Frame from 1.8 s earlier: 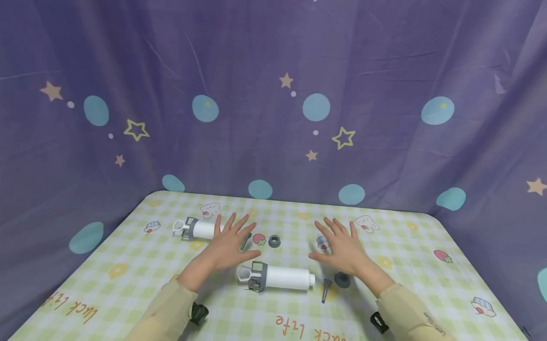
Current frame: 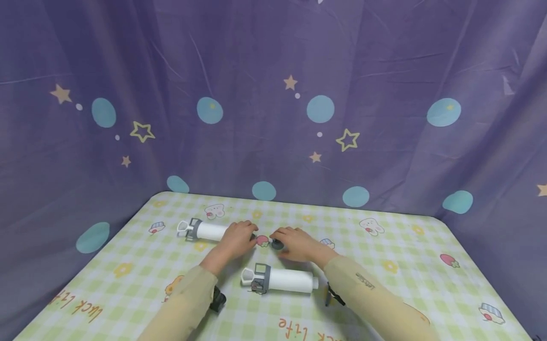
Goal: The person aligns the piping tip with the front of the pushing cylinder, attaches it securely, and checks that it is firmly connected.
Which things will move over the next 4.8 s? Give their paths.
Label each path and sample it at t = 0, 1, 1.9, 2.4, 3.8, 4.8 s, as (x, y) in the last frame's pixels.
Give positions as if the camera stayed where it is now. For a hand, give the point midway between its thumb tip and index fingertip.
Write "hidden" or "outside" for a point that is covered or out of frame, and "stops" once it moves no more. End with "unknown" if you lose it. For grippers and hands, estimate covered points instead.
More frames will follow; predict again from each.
long grey piping tip: (253, 238) (254, 240) (255, 235) (258, 231) (277, 231) (282, 231)
grey coupler ring: (278, 243) (279, 247) (286, 242) (291, 238) (287, 236) (287, 233)
left hand: (251, 235) (249, 241) (252, 232) (256, 228) (272, 228) (280, 234)
right hand: (268, 246) (271, 249) (278, 241) (281, 238) (279, 238) (277, 236)

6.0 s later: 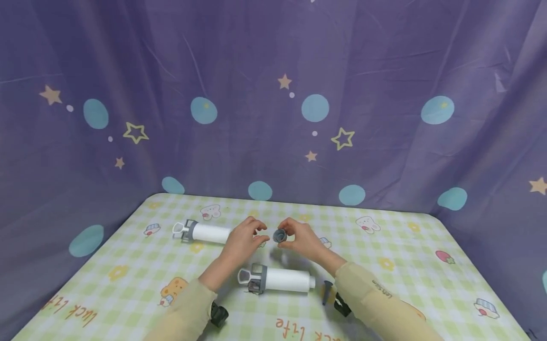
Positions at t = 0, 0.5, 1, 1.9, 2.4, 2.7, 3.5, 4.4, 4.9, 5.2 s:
white piping cylinder with grey handle: (205, 232) (205, 232) (205, 232) (205, 232) (208, 227) (214, 224) (222, 221) (227, 219) stops
long grey piping tip: (279, 236) (278, 237) (275, 238) (269, 238) (269, 236) (270, 233) (273, 227) stops
grey coupler ring: (279, 236) (277, 237) (274, 238) (267, 237) (265, 235) (266, 231) (266, 224) stops
left hand: (262, 234) (238, 235) (223, 233) (219, 235) (223, 229) (229, 225) (239, 221) (244, 221) stops
right hand: (272, 238) (270, 239) (266, 239) (259, 238) (257, 236) (257, 233) (257, 225) stops

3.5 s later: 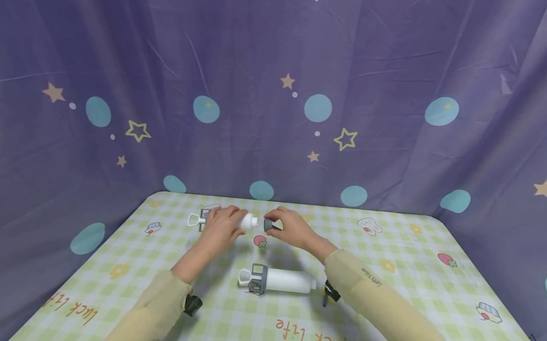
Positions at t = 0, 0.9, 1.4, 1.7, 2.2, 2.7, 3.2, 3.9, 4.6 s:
left hand: (240, 221) (246, 221) (247, 222) (248, 223) stops

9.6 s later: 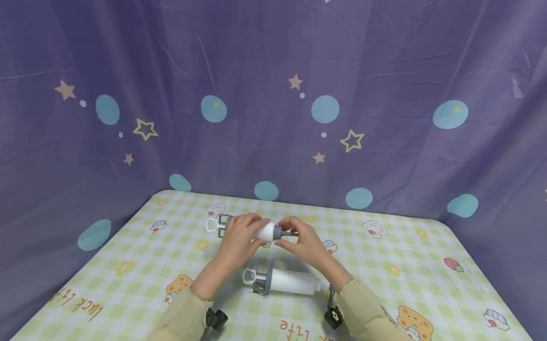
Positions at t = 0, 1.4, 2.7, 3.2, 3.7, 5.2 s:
white piping cylinder with grey handle: (244, 228) (235, 230) (225, 239) stops
long grey piping tip: (290, 233) (276, 233) (263, 243) stops
grey coupler ring: (277, 232) (266, 232) (254, 243) stops
left hand: (262, 231) (251, 232) (240, 241) (241, 240) (254, 237) (324, 274)
right hand: (270, 233) (258, 232) (250, 240) (256, 237) (271, 232) (334, 272)

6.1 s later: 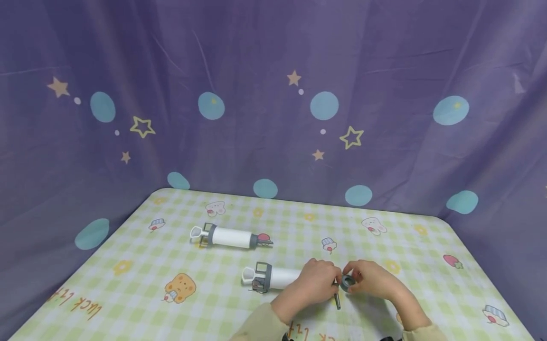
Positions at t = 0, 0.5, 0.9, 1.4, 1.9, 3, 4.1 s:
long grey piping tip: (336, 296) (336, 296) (338, 296) (337, 288) (329, 261) (329, 246) (336, 251)
grey coupler ring: (347, 282) (346, 282) (347, 283) (347, 273) (346, 260) (338, 250) (339, 251)
left hand: (332, 287) (329, 284) (330, 287) (330, 276) (320, 255) (319, 245) (328, 257)
right hand: (339, 285) (340, 285) (340, 287) (343, 274) (339, 258) (331, 251) (331, 250)

